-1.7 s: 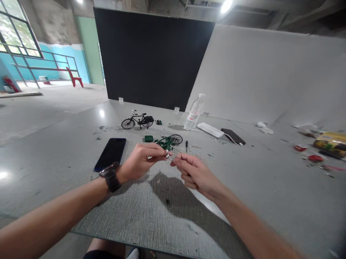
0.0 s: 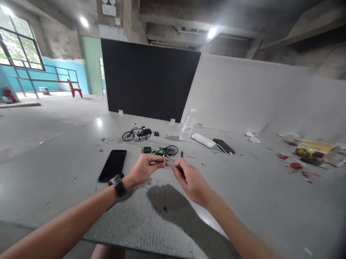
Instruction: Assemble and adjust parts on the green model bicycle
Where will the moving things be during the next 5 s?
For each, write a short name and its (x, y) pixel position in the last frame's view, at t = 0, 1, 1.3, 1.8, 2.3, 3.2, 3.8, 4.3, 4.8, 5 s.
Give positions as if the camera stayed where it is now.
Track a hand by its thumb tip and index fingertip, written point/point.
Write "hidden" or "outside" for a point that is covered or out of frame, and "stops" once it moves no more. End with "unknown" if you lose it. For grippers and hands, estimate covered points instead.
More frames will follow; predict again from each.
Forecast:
silver model handlebar: (164, 161) (163, 185) (172, 173) (181, 147) (185, 145) (169, 142) stops
black tweezers: (177, 168) (212, 170) stops
left hand: (166, 164)/(170, 163) (162, 194)/(167, 189) (175, 177)/(175, 165) (165, 154)/(152, 155) (164, 159)/(156, 148) (157, 161)/(162, 147) stops
right hand: (173, 168)/(176, 173) (209, 168)/(207, 164) (176, 181)/(170, 176) (182, 144)/(179, 148) (188, 145)/(185, 146) (173, 140)/(170, 141) (174, 144)/(172, 145) (173, 144)/(170, 144) (173, 146)/(170, 145) (170, 151)/(169, 145)

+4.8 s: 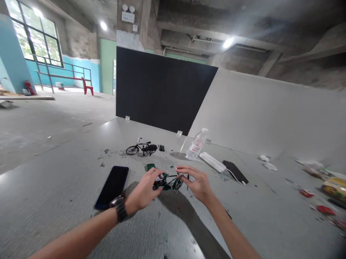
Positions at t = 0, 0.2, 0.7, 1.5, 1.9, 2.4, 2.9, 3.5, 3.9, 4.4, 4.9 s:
green model bicycle: (168, 182) (168, 181) (169, 181) (168, 185) (166, 188) (166, 180) (167, 185) (164, 184) (163, 183) (162, 188) (154, 189)
silver model handlebar: (175, 169) (175, 169) (178, 169) (177, 171) (176, 172) (172, 161) (160, 168) (156, 166) (152, 180) (153, 194) (150, 200)
left hand: (160, 188)/(167, 175) (160, 187)/(166, 175) (160, 186)/(164, 171) (165, 180)/(166, 171) (165, 173)/(166, 175) (162, 167)/(160, 167) (173, 186)/(169, 183) (171, 183)/(165, 182) (168, 184)/(167, 179) (161, 184)/(169, 187) (155, 190)/(161, 193)
right hand: (180, 175)/(176, 172) (176, 180)/(175, 171) (175, 180)/(175, 170) (176, 174)/(175, 168) (174, 176)/(175, 173) (179, 179)/(178, 169) (174, 183)/(174, 172) (174, 183)/(175, 173) (174, 189)/(176, 178) (177, 193)/(178, 188) (179, 189)/(176, 188)

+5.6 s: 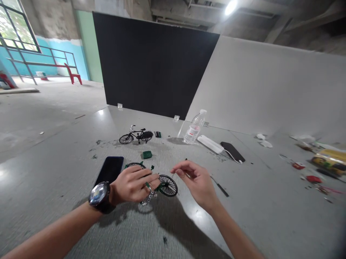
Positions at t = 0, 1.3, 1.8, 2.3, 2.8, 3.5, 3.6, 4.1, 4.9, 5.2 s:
green model bicycle: (152, 183) (156, 186) (156, 185) (155, 185) (154, 185) (154, 184) (154, 184) (155, 186) (163, 177) (162, 175)
silver model handlebar: (148, 195) (147, 200) (148, 199) (147, 199) (147, 196) (147, 195) (147, 195) (147, 195) (156, 180) (157, 177)
left hand: (154, 184)/(163, 185) (154, 188)/(163, 183) (153, 187)/(162, 183) (154, 187)/(161, 182) (153, 185)/(160, 181) (153, 184)/(160, 180) (153, 185)/(159, 179) (154, 183)/(159, 182) (159, 172)/(156, 177) (154, 171)/(154, 174)
right hand: (176, 169)/(172, 171) (175, 184)/(169, 184) (173, 184)/(167, 183) (174, 183)/(166, 183) (171, 186)/(164, 183) (171, 190)/(164, 182) (170, 196)/(165, 182) (170, 204)/(167, 183) (174, 181)/(171, 170) (171, 181)/(168, 173)

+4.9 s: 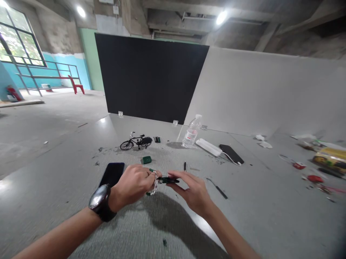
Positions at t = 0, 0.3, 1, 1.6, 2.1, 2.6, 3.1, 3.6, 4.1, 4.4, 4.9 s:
green model bicycle: (160, 180) (159, 178) (168, 145) (169, 146) (164, 146) (163, 146) (163, 146) (168, 146) (172, 153) (170, 159) (172, 162)
silver model handlebar: (154, 183) (154, 181) (169, 141) (170, 142) (168, 140) (169, 140) (169, 140) (170, 142) (173, 161) (175, 173) (177, 181)
left hand: (156, 175)/(154, 180) (152, 174)/(152, 178) (165, 147)/(166, 142) (168, 150)/(166, 146) unknown
right hand: (171, 184)/(168, 173) (168, 184)/(165, 176) (171, 149)/(172, 149) (173, 151)/(173, 150) (173, 151)/(172, 148) (173, 151)/(171, 148) (172, 151)/(171, 150) (171, 152)/(172, 152) (177, 153)/(174, 149) (182, 157)/(178, 152) (191, 161)/(183, 156)

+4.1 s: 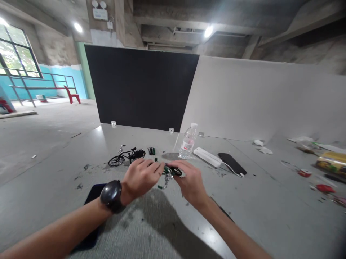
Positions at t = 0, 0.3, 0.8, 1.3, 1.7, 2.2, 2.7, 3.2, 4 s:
green model bicycle: (164, 170) (160, 185) (159, 193) (158, 194) (157, 194) (158, 194) (163, 175) (166, 157) (165, 157)
silver model handlebar: (165, 181) (165, 205) (165, 226) (166, 228) (166, 228) (164, 227) (167, 186) (170, 151) (167, 151)
left hand: (158, 166)/(162, 165) (155, 181)/(166, 173) (149, 202)/(164, 187) (150, 202)/(165, 188) (151, 200)/(165, 188) (152, 197)/(166, 180) (157, 171)/(157, 176) (165, 159)/(163, 158) (165, 159)/(161, 158)
right hand: (171, 170)/(167, 165) (175, 180)/(169, 173) (184, 188)/(173, 185) (182, 188)/(171, 183) (183, 189)/(171, 184) (186, 187)/(178, 174) (174, 176)/(170, 166) (169, 162)/(172, 162) (169, 164)/(169, 159)

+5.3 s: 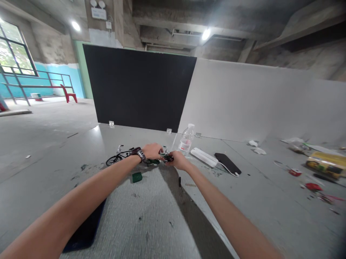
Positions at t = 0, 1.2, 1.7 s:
small green model basket: (137, 177) (144, 177) (151, 156)
left hand: (164, 159)/(161, 154) (138, 160)/(139, 157) (144, 158)/(145, 155)
right hand: (167, 164)/(168, 161) (144, 181)/(142, 173) (152, 159)/(150, 151)

